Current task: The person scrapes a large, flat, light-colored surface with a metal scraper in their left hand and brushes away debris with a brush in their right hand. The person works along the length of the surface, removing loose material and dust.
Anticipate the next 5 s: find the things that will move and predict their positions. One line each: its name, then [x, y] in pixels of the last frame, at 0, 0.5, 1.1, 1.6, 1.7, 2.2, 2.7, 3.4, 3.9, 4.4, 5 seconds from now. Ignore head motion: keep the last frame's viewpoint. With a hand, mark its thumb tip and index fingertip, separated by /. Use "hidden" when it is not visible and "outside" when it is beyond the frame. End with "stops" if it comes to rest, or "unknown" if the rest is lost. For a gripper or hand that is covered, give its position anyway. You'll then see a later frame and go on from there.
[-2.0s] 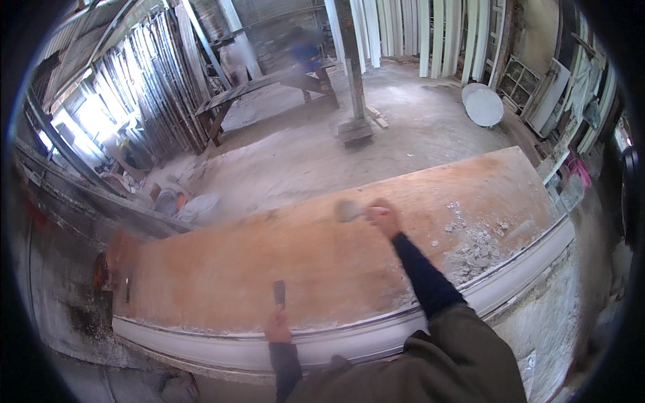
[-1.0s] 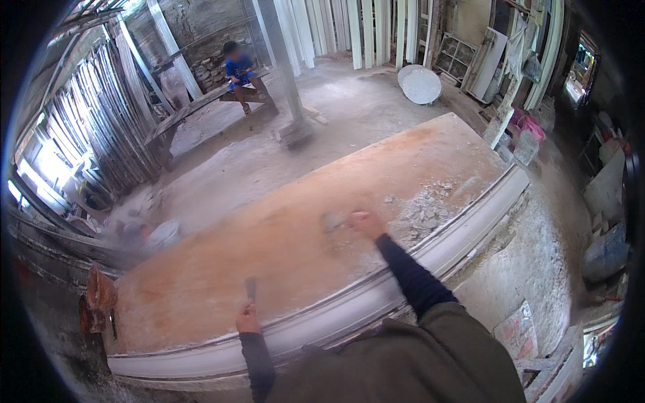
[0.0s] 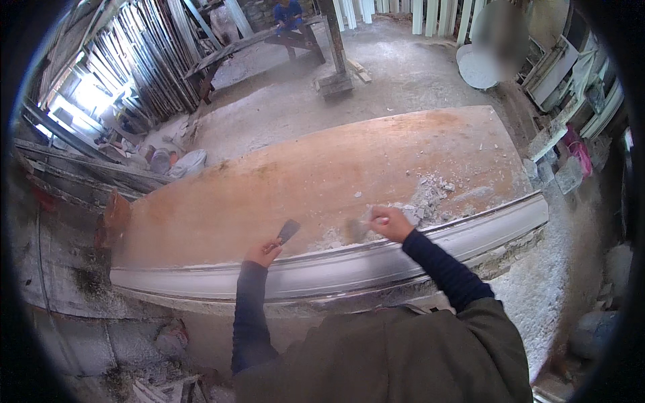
metal scraper: [286, 233] [278, 234] [289, 245] [321, 243] [328, 240] [347, 239] [342, 239] [307, 239] [340, 235] [357, 232] [327, 234]
paintbrush with red and white handle: [363, 226] [332, 222] [415, 204] [420, 219] [421, 220] [426, 217] [425, 221] [415, 224] [411, 228] [414, 225] [405, 226]
left hand: [281, 248]/[281, 242] [269, 249]/[263, 235] [277, 258]/[275, 248] [309, 247]/[311, 240] [316, 245]/[316, 239] [335, 241]/[341, 235] [329, 242]/[331, 237] [299, 242]/[294, 239] [329, 239]/[329, 236] [346, 237]/[346, 237] [317, 240]/[314, 237]
right hand: [371, 223]/[373, 221] [338, 221]/[339, 216] [421, 207]/[422, 203] [430, 226]/[433, 227] [431, 230]/[434, 231] [438, 227]/[440, 228] [437, 231]/[439, 232] [428, 234]/[431, 234] [424, 239]/[427, 238] [425, 236]/[428, 235] [417, 236]/[420, 235]

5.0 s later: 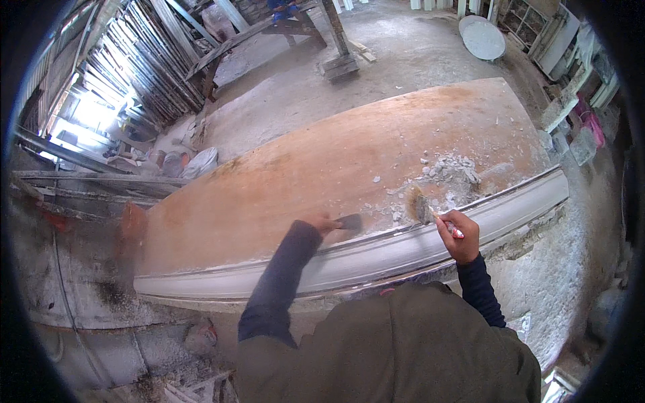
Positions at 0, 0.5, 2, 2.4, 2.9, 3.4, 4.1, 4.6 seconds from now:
metal scraper: [348, 223] [346, 221] [334, 230] [352, 212] [342, 216] [329, 223] [331, 212] [320, 214]
paintbrush with red and white handle: [428, 212] [445, 221] [442, 184] [423, 199] [396, 204] [403, 211] [394, 215] [348, 209]
left hand: [338, 230]/[335, 227] [341, 223]/[333, 220] [323, 239]/[327, 233] [342, 225]/[348, 217] [335, 232]/[337, 228] [327, 235]/[327, 235] [330, 221]/[329, 214] [316, 226]/[317, 221]
right hand: [442, 221]/[444, 221] [457, 234]/[460, 233] [447, 186]/[453, 186] [438, 205]/[441, 208] [412, 212]/[416, 213] [418, 217]/[421, 218] [408, 222]/[412, 223] [357, 207]/[362, 205]

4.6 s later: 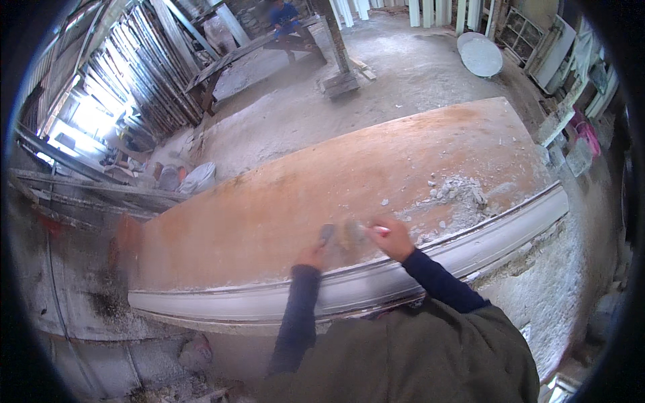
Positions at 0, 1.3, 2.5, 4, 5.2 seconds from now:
metal scraper: [326, 236] [341, 223] [345, 204] [345, 189] [320, 240]
paintbrush with red and white handle: [359, 233] [425, 205] [448, 220] [425, 230] [320, 182]
left hand: [321, 248]/[322, 242] [339, 237]/[341, 229] [344, 209]/[339, 216] [346, 200]/[345, 195] [319, 255]/[317, 247]
right hand: [368, 231]/[372, 229] [434, 204]/[437, 206] [459, 226]/[462, 227] [439, 233]/[442, 234] [326, 176]/[328, 176]

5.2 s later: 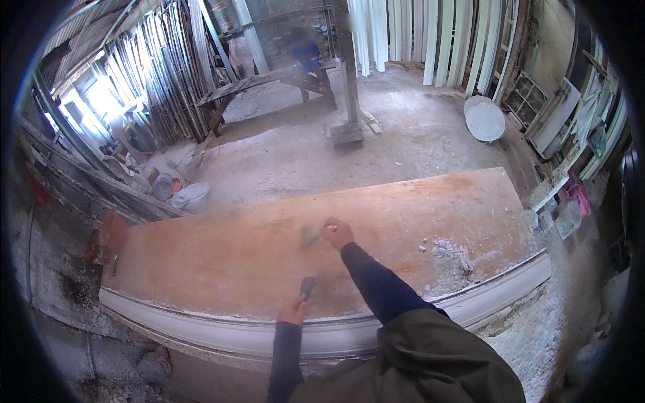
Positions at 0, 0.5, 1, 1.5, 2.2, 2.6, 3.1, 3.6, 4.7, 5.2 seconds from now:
metal scraper: [306, 288] [321, 289] [347, 283] [368, 273] [377, 281] [378, 293] [363, 299] [394, 293] [383, 297] [382, 297]
paintbrush with red and white handle: [315, 234] [454, 254] [413, 265] [456, 272] [454, 280] [462, 284] [461, 283] [448, 280] [473, 281] [478, 274]
left hand: [304, 302]/[303, 294] [314, 305]/[315, 297] [337, 296]/[338, 289] [364, 281]/[363, 276] [373, 291]/[369, 288] [372, 298]/[371, 294] [355, 305]/[353, 303] [383, 301]/[392, 296] [369, 302]/[371, 299] [366, 301]/[374, 299]
right hand: [323, 228]/[323, 229] [459, 254]/[459, 256] [422, 263]/[424, 264] [469, 282]/[469, 284] [467, 288]/[468, 288] [474, 293]/[476, 293] [472, 289]/[474, 290] [462, 285]/[463, 285] [486, 288]/[487, 288] [489, 281]/[490, 282]

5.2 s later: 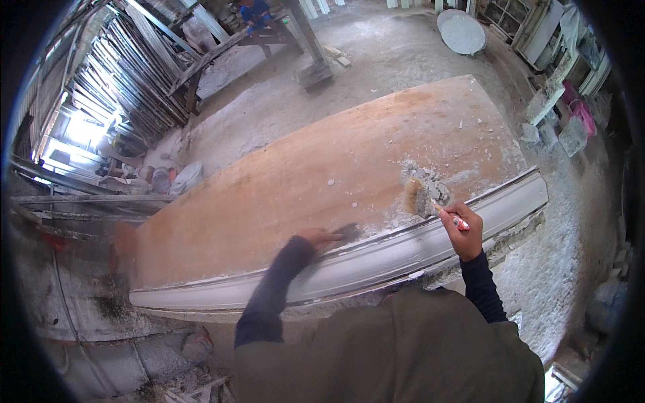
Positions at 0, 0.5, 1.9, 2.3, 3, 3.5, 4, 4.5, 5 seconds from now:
metal scraper: [346, 234] [369, 233] [378, 224] [385, 221] [416, 196] [334, 222] [340, 228] [352, 231] [379, 217]
paintbrush with red and white handle: [428, 204] [436, 204] [443, 194] [448, 194] [458, 185] [385, 205] [478, 165] [414, 178] [474, 168]
pile of plaster debris: [426, 184] [426, 184] [412, 190] [410, 191] [427, 185] [424, 183] [438, 165] [468, 161] [481, 157]
left hand: [329, 241]/[338, 237] [356, 235]/[367, 233] [363, 228]/[366, 228] [374, 220]/[376, 217] [407, 204]/[412, 199] [324, 234]/[327, 228] [331, 242]/[333, 234] [343, 242]/[347, 235] [372, 225]/[376, 218]
right hand: [445, 212]/[447, 213] [452, 214]/[454, 214] [459, 205]/[462, 205] [465, 206]/[466, 206] [474, 197]/[475, 198] [392, 205]/[395, 201] [481, 164]/[484, 165] [422, 176]/[426, 175] [490, 171]/[492, 175]

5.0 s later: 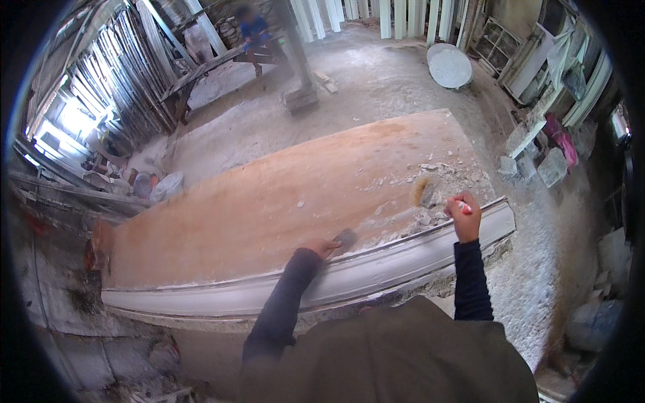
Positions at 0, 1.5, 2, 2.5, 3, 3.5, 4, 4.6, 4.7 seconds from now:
metal scraper: [343, 241] [385, 222] [349, 245] [349, 245] [360, 238] [386, 230] [385, 237] [290, 240] [281, 246]
paintbrush with red and white handle: [435, 196] [448, 212] [450, 220] [437, 227] [434, 225] [442, 227] [448, 228] [346, 234] [374, 230]
left hand: [335, 248]/[340, 241] [369, 228]/[375, 227] [341, 246]/[335, 245] [332, 250]/[338, 247] [348, 241]/[349, 240] [374, 235]/[374, 235] [375, 236]/[380, 235] [284, 248]/[285, 240] [275, 254]/[273, 246]
right hand: [451, 200]/[453, 203] [465, 222]/[465, 224] [467, 231]/[467, 233] [455, 236]/[455, 239] [454, 238]/[455, 239] [460, 240]/[460, 242] [464, 242]/[463, 242] [356, 231]/[358, 227] [382, 226]/[384, 223]

